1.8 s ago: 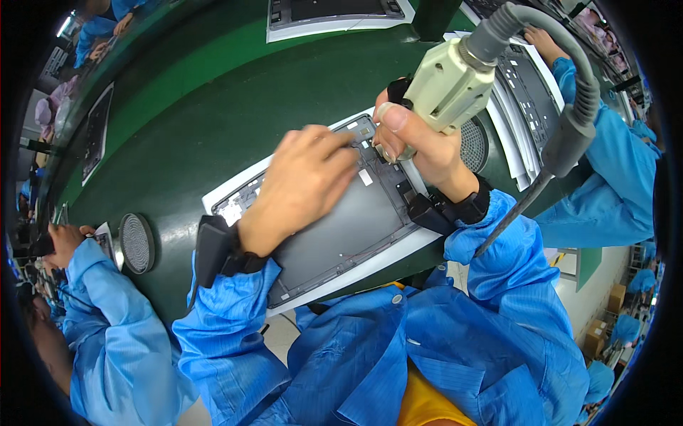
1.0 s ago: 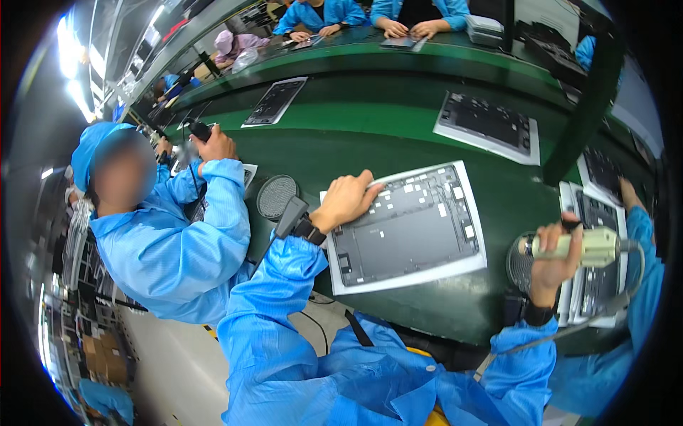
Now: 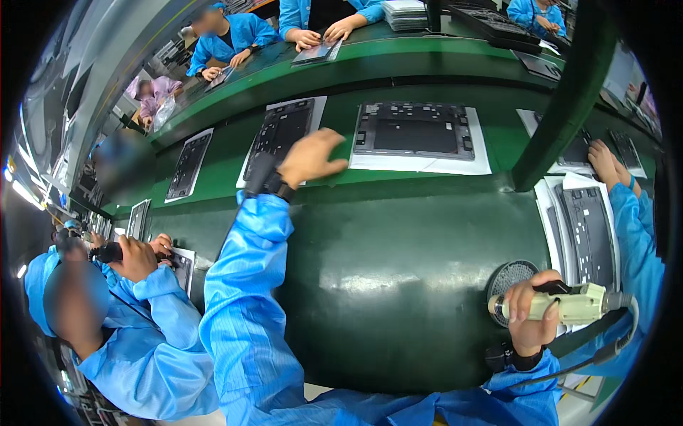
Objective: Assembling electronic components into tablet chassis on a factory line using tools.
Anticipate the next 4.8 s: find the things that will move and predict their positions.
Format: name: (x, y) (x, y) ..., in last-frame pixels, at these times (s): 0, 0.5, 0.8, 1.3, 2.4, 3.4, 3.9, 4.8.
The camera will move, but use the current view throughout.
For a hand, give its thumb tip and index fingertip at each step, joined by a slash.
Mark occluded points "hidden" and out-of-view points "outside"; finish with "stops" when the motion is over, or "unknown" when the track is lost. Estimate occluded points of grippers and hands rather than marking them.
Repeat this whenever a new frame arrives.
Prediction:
cream electric screwdriver: (557, 306) (555, 298) (563, 298) (568, 287) (565, 259) (454, 259) (438, 256) (577, 266)
tablet chassis on white sheet: (414, 130) (412, 135) (391, 226) (404, 339) (417, 341) (396, 347) (394, 346) (412, 352)
left hand: (340, 158)/(340, 139) (353, 165)/(359, 154) (364, 271)/(366, 260) (432, 363)/(422, 343) (384, 288)/(387, 273) (391, 282)/(390, 273) (390, 281)/(390, 272) (379, 300)/(398, 301)
right hand: (558, 309)/(537, 279) (535, 292)/(525, 272) (547, 289)/(534, 270) (576, 266)/(551, 252) (557, 239)/(539, 228) (433, 241)/(418, 235) (418, 242)/(404, 239) (569, 245)/(550, 235)

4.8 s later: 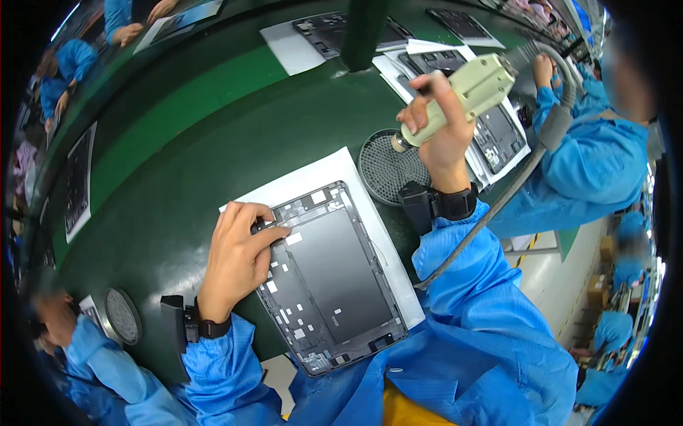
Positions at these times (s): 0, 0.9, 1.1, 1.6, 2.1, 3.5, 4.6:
cream electric screwdriver: (461, 98) (438, 100) (458, 105) (264, 157) (253, 163) (495, 212) (493, 217)
tablet chassis on white sheet: (326, 277) (313, 275) (295, 295) (268, 313) (265, 315) (320, 282) (114, 126)
left hand: (261, 245)/(280, 234) (244, 227)/(232, 218) (267, 238)/(247, 212) (272, 246)/(254, 216) (270, 242)/(252, 214) (277, 360)/(288, 355) (108, 157)/(120, 157)
right hand: (438, 79)/(412, 83) (422, 80)/(396, 81) (454, 75)/(408, 71) (233, 149)/(215, 165) (221, 169)/(219, 185) (515, 201)/(485, 175) (509, 201)/(486, 186)

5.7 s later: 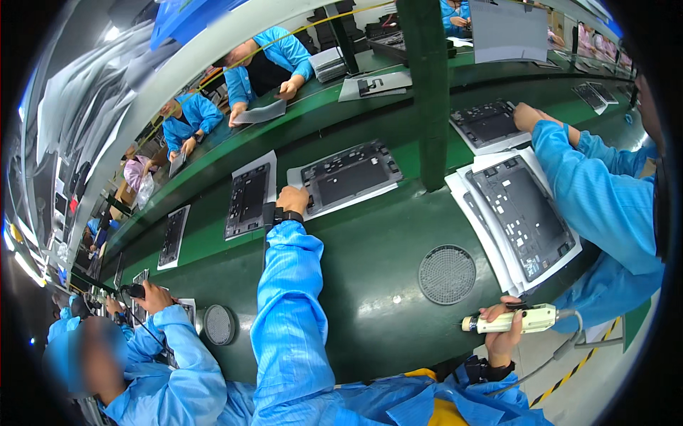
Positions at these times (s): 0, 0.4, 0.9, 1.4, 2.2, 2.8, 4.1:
cream electric screwdriver: (514, 319) (513, 322) (511, 320) (514, 321) (516, 320) (515, 301) (484, 230)
tablet chassis on white sheet: (348, 177) (338, 176) (317, 203) (319, 254) (379, 331) stops
left hand: (304, 188)/(292, 195) (292, 183)/(286, 184) (273, 221)/(276, 216) (277, 285)/(283, 278) (374, 402)/(384, 408) (348, 286)/(335, 278) (338, 294)/(335, 285)
right hand: (521, 311)/(506, 298) (517, 314)/(502, 300) (516, 313)/(501, 297) (520, 316)/(505, 296) (528, 310)/(512, 295) (518, 287)/(500, 273) (468, 216)/(457, 217)

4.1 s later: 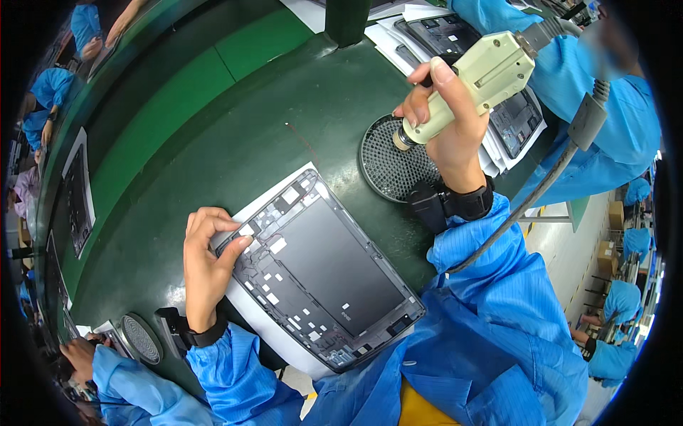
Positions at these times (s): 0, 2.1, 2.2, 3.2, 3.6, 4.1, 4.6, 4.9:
cream electric screwdriver: (470, 87) (497, 96) (495, 97) (463, 83) (466, 108) (198, 216) (183, 219) (231, 176)
tablet chassis on white sheet: (318, 272) (321, 278) (321, 277) (324, 274) (322, 283) (318, 285) (318, 291) (325, 285)
left hand: (244, 243)/(233, 232) (249, 248)/(256, 228) (249, 248)/(256, 229) (243, 248)/(247, 231) (244, 253)/(233, 227) stops
right hand: (441, 65)/(410, 71) (483, 76)/(441, 74) (479, 72)/(437, 69) (426, 64)/(404, 73) (471, 53)/(374, 40) (168, 212)/(170, 207) (168, 239)/(183, 243) (188, 204)/(186, 182)

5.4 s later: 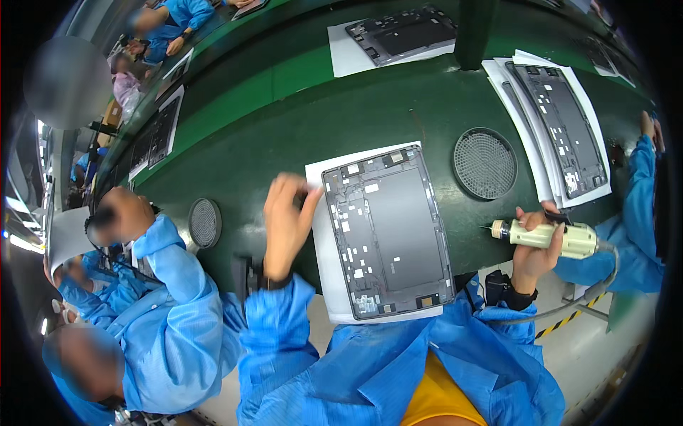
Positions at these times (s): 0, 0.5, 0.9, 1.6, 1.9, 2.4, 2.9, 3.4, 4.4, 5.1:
tablet chassis on white sheet: (386, 232) (395, 240) (328, 189) (271, 67) (221, 92) stops
tablet chassis on white sheet: (403, 34) (403, 34) (403, 34) (403, 34) (403, 34) (364, 41) (348, 50) (341, 50) (334, 60) (381, 224)
left hand: (325, 195)/(310, 201) (359, 298)/(355, 296) (269, 221)/(275, 225) (239, 95)/(230, 98) (316, 70)/(289, 71) (308, 73)/(299, 76) (296, 80)/(291, 82) (285, 76)/(277, 81) (294, 95)/(297, 97) (422, 342)/(440, 330)
right hand: (561, 227)/(546, 200) (552, 230)/(540, 207) (546, 229)/(537, 206) (550, 237)/(540, 217) stops

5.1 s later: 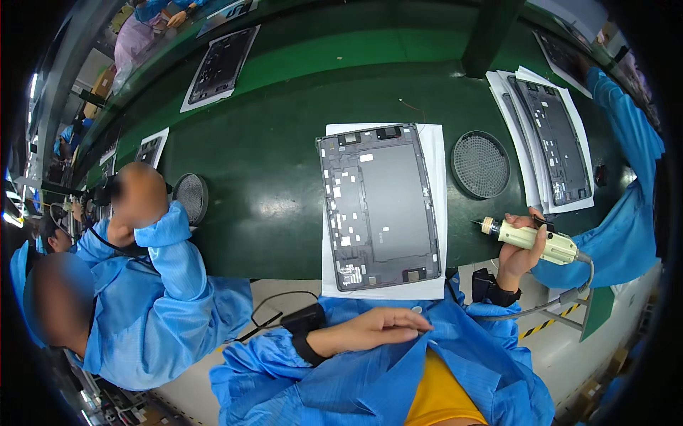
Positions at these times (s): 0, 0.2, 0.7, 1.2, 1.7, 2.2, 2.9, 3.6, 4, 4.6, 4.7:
cream electric screwdriver: (534, 241) (534, 245) (509, 152) (547, 125) (540, 126) (531, 119) (488, 104) (389, 99) (386, 99) (388, 97) (399, 91)
tablet chassis on white sheet: (378, 208) (378, 208) (382, 215) (387, 210) (387, 211) (388, 212) (380, 220) (379, 222) (380, 225) stops
left hand: (412, 325)/(428, 315) (379, 215)/(381, 214) (352, 151)/(346, 140) (350, 143)/(349, 142) (342, 160)/(342, 145) (345, 162)/(344, 149) (355, 158)/(348, 149) (359, 156)/(352, 147) (359, 157)/(352, 147) stops
right hand: (545, 231)/(533, 208) (545, 233)/(534, 209) (493, 145)/(480, 140) (549, 104)/(518, 92) (527, 102)/(506, 97) (513, 97)/(498, 98) (496, 80)/(449, 62) (363, 89)/(357, 94) (351, 100)/(349, 107) (352, 101)/(347, 85) (369, 87)/(363, 71)

